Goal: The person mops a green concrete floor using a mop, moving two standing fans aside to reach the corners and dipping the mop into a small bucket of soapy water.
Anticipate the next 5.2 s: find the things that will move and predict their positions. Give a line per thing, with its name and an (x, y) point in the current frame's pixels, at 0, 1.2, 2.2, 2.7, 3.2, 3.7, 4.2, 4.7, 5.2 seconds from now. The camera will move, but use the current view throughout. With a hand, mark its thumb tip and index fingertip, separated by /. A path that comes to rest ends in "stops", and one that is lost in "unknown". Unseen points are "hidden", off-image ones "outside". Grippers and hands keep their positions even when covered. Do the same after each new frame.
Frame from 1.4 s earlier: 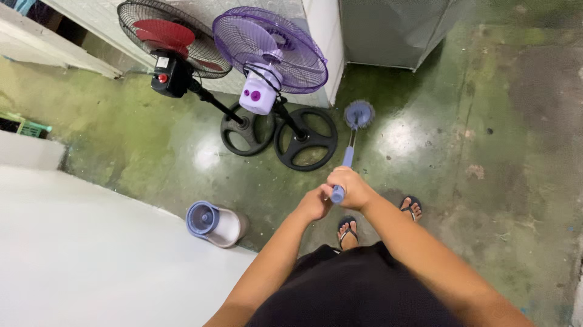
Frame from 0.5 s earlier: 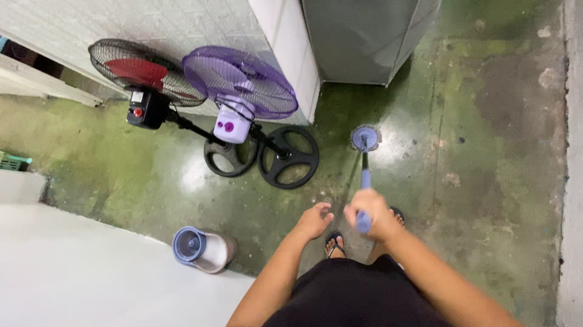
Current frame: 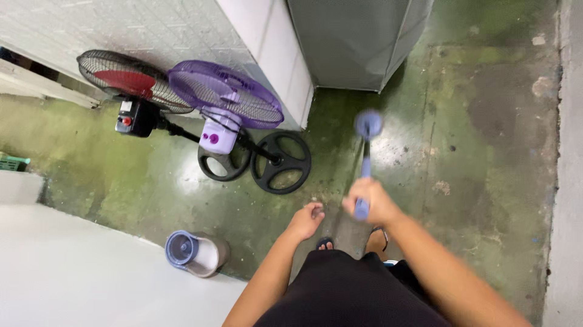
blue spin mop: (366, 162) (308, 125) (371, 99) (400, 90) (408, 90) (408, 86) (400, 95) (391, 135) (412, 268)
purple standing fan: (227, 124) (235, 122) (293, 101) (325, 78) (335, 59) (331, 54) (332, 55) (350, 40) (350, 40)
left hand: (322, 215)/(319, 205) (220, 123)/(225, 126) (292, 113)/(288, 105) (317, 84)/(314, 77) (330, 58)/(326, 52) (327, 50)/(319, 45) (330, 50)/(323, 52) (371, 155)/(384, 148) (355, 256)/(371, 255)
right hand: (346, 204)/(357, 207) (275, 148)/(277, 147) (349, 95)/(354, 97) (371, 72)/(366, 73) (385, 71)/(382, 74) (386, 70)/(384, 74) (377, 79)/(375, 83) (380, 144)/(385, 136) (384, 235)/(391, 233)

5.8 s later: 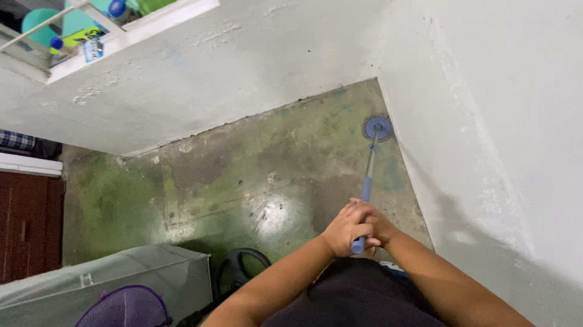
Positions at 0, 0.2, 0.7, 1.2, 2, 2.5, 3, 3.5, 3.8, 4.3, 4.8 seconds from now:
blue spin mop: (369, 174) (373, 168) (377, 168) (370, 149) (375, 147) (377, 138) (385, 167) (387, 182) (408, 211) (412, 155) (412, 152)
left hand: (379, 243)/(371, 231) (389, 230)/(379, 225) (406, 222)/(388, 223) (387, 207)/(376, 209) (400, 209)/(389, 206) (404, 197)/(391, 194) (412, 250)/(400, 241) (389, 272)/(391, 228) (383, 254)/(383, 228) (399, 238)/(393, 222) (404, 238)/(399, 226)
right hand: (348, 229)/(343, 216) (359, 228)/(356, 220) (367, 221)/(366, 214) (359, 191)/(360, 188) (366, 193)/(365, 191) (370, 186)/(366, 182) (377, 223)/(374, 217) (386, 229)/(395, 220) (420, 281)/(425, 264) (429, 213)/(427, 197) (430, 208)/(428, 191)

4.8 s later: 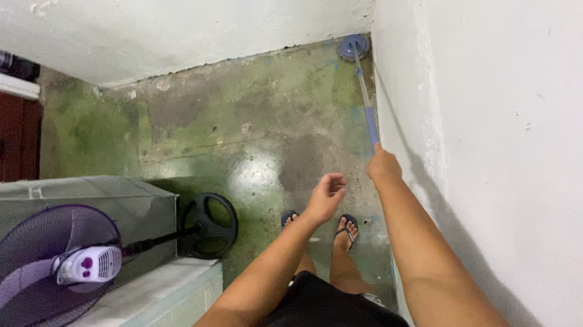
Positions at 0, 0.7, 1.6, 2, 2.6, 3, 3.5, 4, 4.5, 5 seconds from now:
blue spin mop: (367, 105) (336, 109) (323, 160) (300, 110) (281, 112) (264, 116) (272, 157) (283, 162) (295, 160) (301, 162)
left hand: (343, 191)/(341, 179) (316, 193)/(312, 182) (308, 196)/(305, 186) (293, 193)/(289, 185) (274, 196)/(272, 178) (269, 172)/(256, 157) (262, 216)/(260, 219) (261, 223)/(261, 225) (265, 218)/(262, 222) (271, 219)/(268, 222)
right hand: (374, 165)/(377, 148) (349, 163)/(350, 147) (347, 227)/(345, 204) (314, 156)/(315, 143) (283, 162)/(287, 147) (267, 151)/(266, 138) (258, 206)/(260, 204) (266, 211)/(265, 210) (273, 207)/(274, 206) (269, 202)/(273, 203)

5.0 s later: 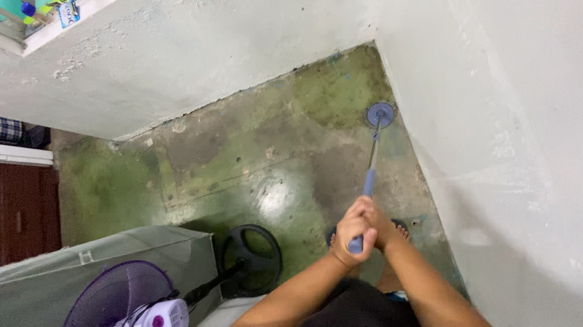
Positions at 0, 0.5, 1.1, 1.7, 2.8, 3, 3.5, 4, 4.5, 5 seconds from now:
blue spin mop: (372, 168) (377, 176) (341, 225) outside outside stops
black standing fan with red blades: hidden hidden hidden outside outside outside outside outside outside (366, 297)
left hand: (373, 230)/(367, 234) (388, 237)/(377, 239) (328, 233)/(330, 245) outside outside outside outside outside outside (354, 305)/(348, 294)
right hand: (342, 217)/(346, 217) (354, 224)/(354, 220) (341, 222)/(334, 213) outside outside outside outside outside outside/(387, 314) (481, 242)/(460, 230)

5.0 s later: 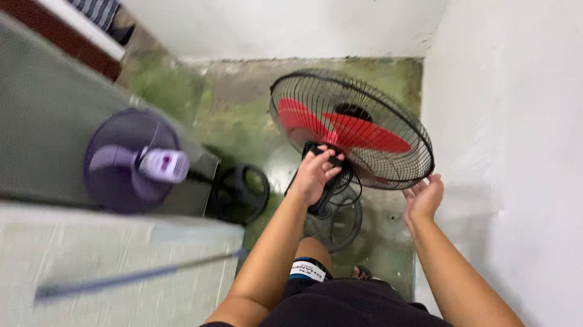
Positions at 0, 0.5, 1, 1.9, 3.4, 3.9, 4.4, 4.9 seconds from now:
blue spin mop: (173, 268) (173, 268) (173, 268) (173, 268) (173, 268) (173, 268) (183, 262) (240, 302)
black standing fan with red blades: (335, 159) (369, 68) (394, 48) (409, 58) (403, 79) stops
left hand: (325, 153)/(324, 149) (364, 8)/(366, 24) outside outside (273, 109)/(266, 118) (242, 244)/(242, 253) (266, 276)/(270, 281) (294, 254)/(307, 277)
right hand: (438, 177)/(427, 172) (448, 83)/(435, 75) (461, 44)/(454, 40) (461, 33)/(457, 37) (290, 87)/(289, 91) (231, 212)/(231, 215) (183, 279)/(166, 273) (255, 322)/(258, 312)

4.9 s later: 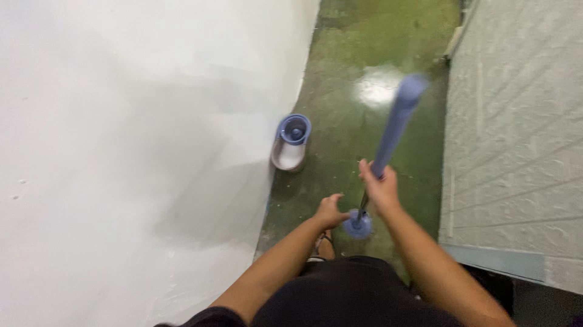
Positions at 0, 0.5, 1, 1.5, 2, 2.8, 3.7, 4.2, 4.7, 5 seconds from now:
blue spin mop: (374, 177) (373, 163) (378, 168) (377, 171) (365, 148) (378, 46) (341, 57) (307, 61) (274, 55) (261, 79)
left hand: (349, 218)/(338, 198) (351, 182)/(343, 167) (326, 179)/(320, 172) (304, 157)/(303, 157) (290, 153)/(305, 154) (303, 140)/(282, 149) (298, 141)/(283, 134) (280, 129)/(281, 125) (280, 76)/(258, 80) (275, 57)/(251, 69)
right hand: (363, 163)/(365, 170) (355, 157)/(349, 166) (373, 152)/(358, 165) (367, 154)/(354, 165) (355, 124)/(344, 137) (331, 69)/(332, 79) (308, 84)/(309, 95) (300, 38)/(298, 49) (271, 87)/(273, 92) (276, 115)/(265, 117)

